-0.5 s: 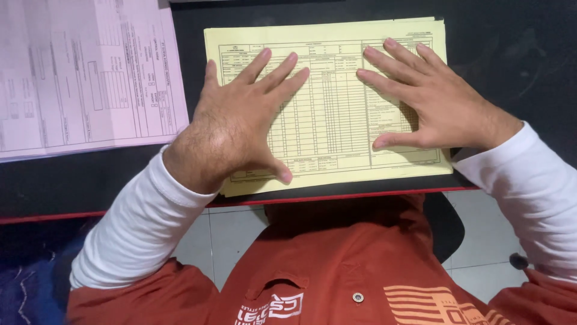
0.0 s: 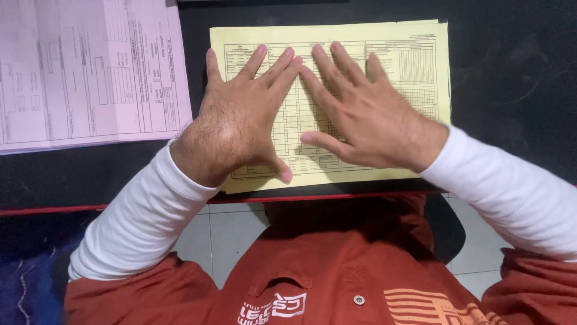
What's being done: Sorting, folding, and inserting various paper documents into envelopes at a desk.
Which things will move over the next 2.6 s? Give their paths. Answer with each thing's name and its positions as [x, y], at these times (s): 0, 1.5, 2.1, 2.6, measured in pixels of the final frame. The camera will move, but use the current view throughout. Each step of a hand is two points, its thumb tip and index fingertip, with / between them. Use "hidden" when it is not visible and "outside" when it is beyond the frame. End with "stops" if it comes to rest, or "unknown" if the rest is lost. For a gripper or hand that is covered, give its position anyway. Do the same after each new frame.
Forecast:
left hand: [292, 187]/[299, 56] [347, 137]/[355, 70] [317, 179]/[341, 73] [316, 179]/[341, 77]
right hand: [303, 150]/[302, 66] [357, 106]/[369, 42] [388, 105]/[394, 49] outside

